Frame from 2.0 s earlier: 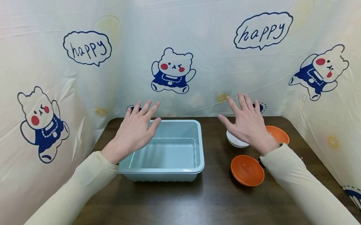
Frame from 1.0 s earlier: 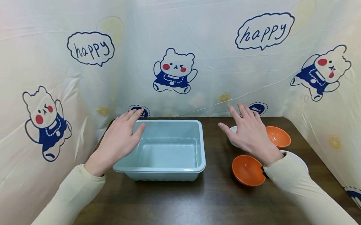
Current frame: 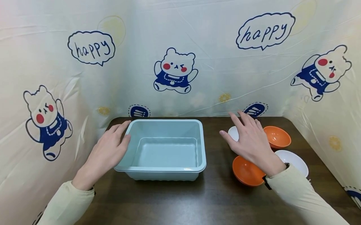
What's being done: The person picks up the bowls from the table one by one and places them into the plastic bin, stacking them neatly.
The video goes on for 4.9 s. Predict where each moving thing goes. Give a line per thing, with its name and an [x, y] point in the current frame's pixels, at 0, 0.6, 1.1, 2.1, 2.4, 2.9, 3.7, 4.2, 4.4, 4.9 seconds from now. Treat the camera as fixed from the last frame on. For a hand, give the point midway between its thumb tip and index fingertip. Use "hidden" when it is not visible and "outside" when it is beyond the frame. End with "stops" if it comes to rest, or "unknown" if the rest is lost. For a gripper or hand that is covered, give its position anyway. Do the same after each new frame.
left hand: [124, 126] [118, 132] [116, 137] [116, 143] [115, 143] [113, 146] stops
right hand: [221, 123] [223, 128] [226, 134] [234, 151] [236, 159] [239, 168] [242, 172] stops

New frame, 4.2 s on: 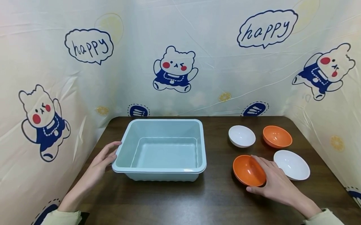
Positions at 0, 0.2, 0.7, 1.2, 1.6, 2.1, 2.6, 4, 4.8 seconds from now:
orange bowl: [249, 171] [249, 171] [249, 171] [249, 171] [249, 171] [248, 170] [248, 168] [249, 164] [246, 157]
right hand: [243, 172] [243, 172] [243, 172] [243, 172] [243, 171] [243, 168] [244, 167] [244, 164] [241, 157]

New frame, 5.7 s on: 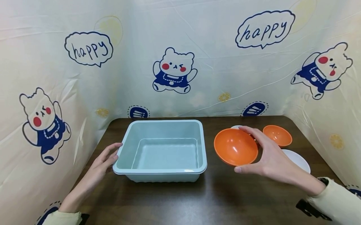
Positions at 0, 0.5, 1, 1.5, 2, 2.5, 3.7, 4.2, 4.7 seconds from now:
orange bowl: [236, 147] [229, 140] [219, 138] [208, 136] [196, 132] [182, 132] [163, 131] [157, 132] [151, 133]
right hand: [230, 147] [224, 140] [215, 138] [204, 136] [191, 132] [177, 131] [158, 130] [152, 132] [146, 132]

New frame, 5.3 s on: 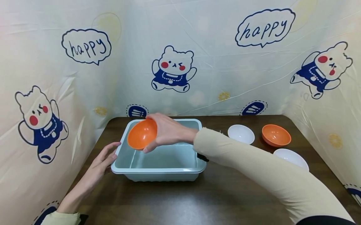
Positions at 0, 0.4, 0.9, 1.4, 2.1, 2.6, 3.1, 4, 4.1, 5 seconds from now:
orange bowl: [143, 134] [140, 136] [138, 139] [139, 139] [142, 139] [142, 141] [143, 144] [144, 147] stops
right hand: [139, 133] [136, 135] [133, 138] [135, 138] [138, 138] [139, 140] [140, 144] [142, 148] stops

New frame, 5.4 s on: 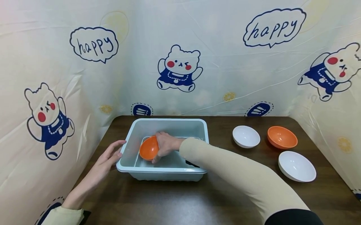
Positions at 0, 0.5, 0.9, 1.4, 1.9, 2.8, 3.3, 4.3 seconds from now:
right hand: [147, 149] [148, 149] [148, 149] [149, 149] [148, 149] [149, 149] [151, 152] [172, 159]

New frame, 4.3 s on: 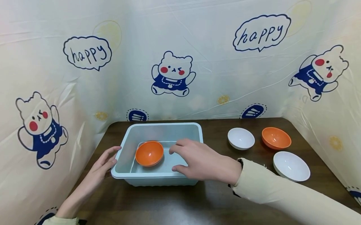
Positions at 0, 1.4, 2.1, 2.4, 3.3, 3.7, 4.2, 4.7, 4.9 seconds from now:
right hand: [166, 163] [193, 175] [203, 179] [206, 181] [224, 183] [234, 180] [247, 176] [259, 171] [266, 170]

